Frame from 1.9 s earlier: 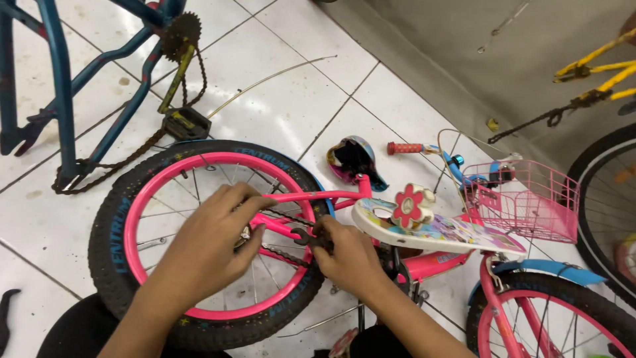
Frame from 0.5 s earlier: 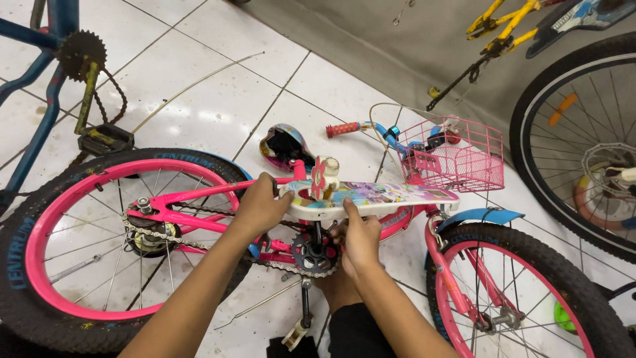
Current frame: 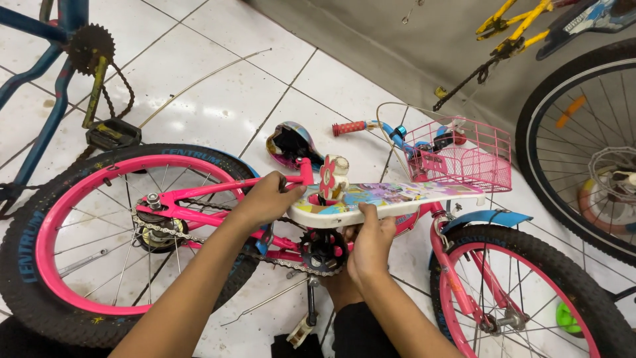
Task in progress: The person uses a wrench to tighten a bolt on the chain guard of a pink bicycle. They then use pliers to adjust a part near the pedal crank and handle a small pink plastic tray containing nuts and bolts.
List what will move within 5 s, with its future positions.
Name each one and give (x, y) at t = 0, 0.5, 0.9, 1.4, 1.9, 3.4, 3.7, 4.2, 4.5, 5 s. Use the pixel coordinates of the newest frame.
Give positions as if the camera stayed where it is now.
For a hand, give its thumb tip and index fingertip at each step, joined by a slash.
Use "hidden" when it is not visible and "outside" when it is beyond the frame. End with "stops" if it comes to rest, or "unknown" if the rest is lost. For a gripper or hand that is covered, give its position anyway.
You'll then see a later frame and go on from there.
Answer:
white chain guard with cartoon pony print: (386, 199) (413, 192) (440, 194) (244, 211) (216, 209) (227, 227) (217, 227) (175, 217) (192, 222) (195, 214)
left hand: (301, 190)/(285, 193) (299, 193)/(289, 193) (323, 223)/(302, 198) (253, 190)/(265, 174) (218, 203)/(232, 179) (136, 209)/(140, 217) (122, 209)/(97, 198) (108, 199)/(117, 192) (116, 208)/(126, 193) (119, 207)/(125, 194)
right hand: (362, 201)/(370, 211) (337, 203)/(349, 213) (305, 202)/(306, 217) (244, 249)/(258, 258) (346, 203)/(347, 202) (347, 242)/(346, 235) (340, 246)/(342, 238) (186, 268)/(201, 201) (188, 256)/(187, 198) (171, 246)/(187, 197)

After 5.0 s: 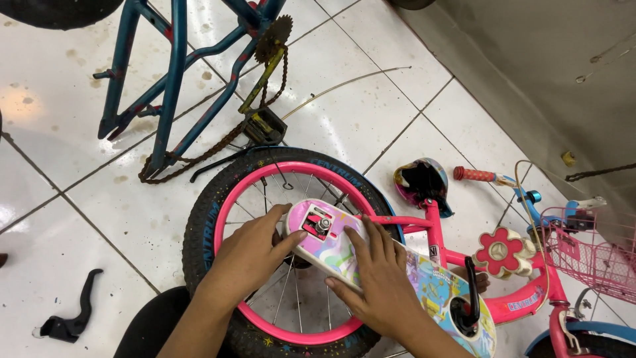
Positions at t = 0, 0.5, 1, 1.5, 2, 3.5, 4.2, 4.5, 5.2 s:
white chain guard with cartoon pony print: (388, 271) (391, 272) (386, 281) (383, 283) (385, 283) (380, 280) stops
right hand: (327, 279)/(345, 228) (323, 243)/(336, 222) (314, 240)/(320, 206) (315, 222)/(321, 217) (320, 235)/(313, 224) (327, 235)/(312, 215) (312, 246)/(316, 202) (318, 233)/(313, 222) (325, 232)/(312, 222)

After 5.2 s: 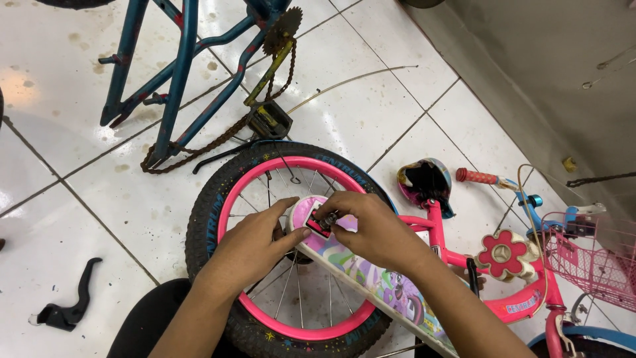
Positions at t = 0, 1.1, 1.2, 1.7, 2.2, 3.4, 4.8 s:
white chain guard with cartoon pony print: (383, 278) (386, 279) (387, 280) (392, 281) (379, 281) (396, 262) (405, 265)
blue rear fender with black wire stay: (388, 199) (388, 199) (388, 199) (388, 199) (392, 199) (332, 144) (340, 148)
left hand: (311, 230)/(297, 202) (310, 230)/(297, 202) (309, 230)/(297, 202) (309, 230)/(297, 203) (312, 233)/(298, 205) (275, 243)/(274, 246) (278, 202)/(284, 175)
right hand: (330, 229)/(318, 218) (325, 228)/(318, 216) (333, 229)/(319, 220) (351, 235)/(343, 219) (280, 172)/(297, 197) (275, 189)/(280, 220) (321, 209)/(325, 219)

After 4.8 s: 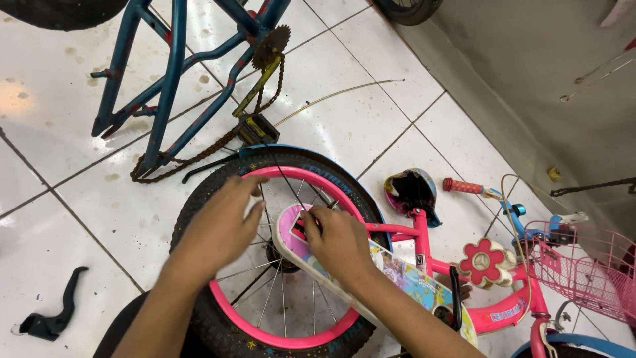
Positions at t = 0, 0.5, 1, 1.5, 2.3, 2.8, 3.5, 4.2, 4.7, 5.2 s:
white chain guard with cartoon pony print: (383, 273) (383, 273) (383, 273) (383, 273) (383, 273) (369, 265) (371, 273) (351, 289) (355, 284) (366, 282)
blue rear fender with black wire stay: (323, 157) (313, 156) (319, 158) (319, 159) (318, 162) stops
left hand: (261, 209)/(267, 183) (250, 135)/(237, 139) (258, 117)/(251, 125) (291, 208)/(299, 211) (300, 217)/(297, 216) (293, 226)/(297, 226) (298, 252)/(318, 231) (302, 281)/(307, 241) (300, 281)/(306, 240) (296, 279)/(306, 244)
right hand: (304, 216)/(309, 226) (303, 220)/(308, 233) (301, 214)/(312, 239) (304, 222)/(302, 223) (339, 236)/(328, 232) (343, 261)/(319, 228) (340, 260)/(319, 234) (316, 239)/(325, 219) (320, 236)/(306, 232) (308, 235)/(307, 229)

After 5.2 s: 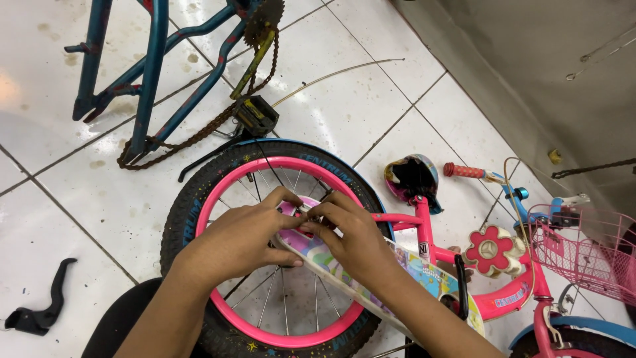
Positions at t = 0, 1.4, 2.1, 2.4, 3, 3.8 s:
left hand: (296, 271)/(306, 233) (296, 270)/(307, 230) (300, 265)/(305, 226) (301, 264)/(303, 226) (295, 262)/(301, 224) (289, 223)/(320, 197)
right hand: (308, 224)/(307, 217) (338, 216)/(325, 207) (342, 216)/(329, 201) (339, 219)/(324, 206) (343, 219)/(331, 201) (341, 224)/(332, 217)

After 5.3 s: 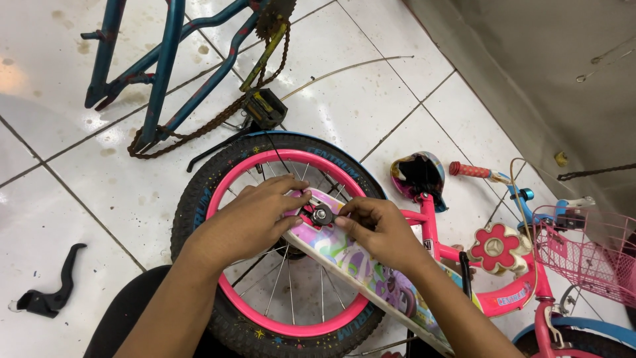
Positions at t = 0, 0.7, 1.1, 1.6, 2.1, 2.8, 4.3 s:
white chain guard with cartoon pony print: (376, 272) (377, 267) (373, 266) (372, 266) (374, 267) (366, 253) (366, 253)
dark double open-end wrench: (333, 218) (378, 198) (365, 201) (353, 206) (372, 210) outside outside
left hand: (298, 220)/(308, 207) (301, 220)/(307, 207) (300, 220)/(308, 205) (299, 221)/(315, 207) (313, 228)/(325, 198) outside outside
right hand: (336, 223)/(335, 222) (377, 193)/(369, 192) (369, 198)/(375, 190) (357, 202)/(368, 187) (384, 203)/(387, 202) outside (464, 337)/(458, 340)

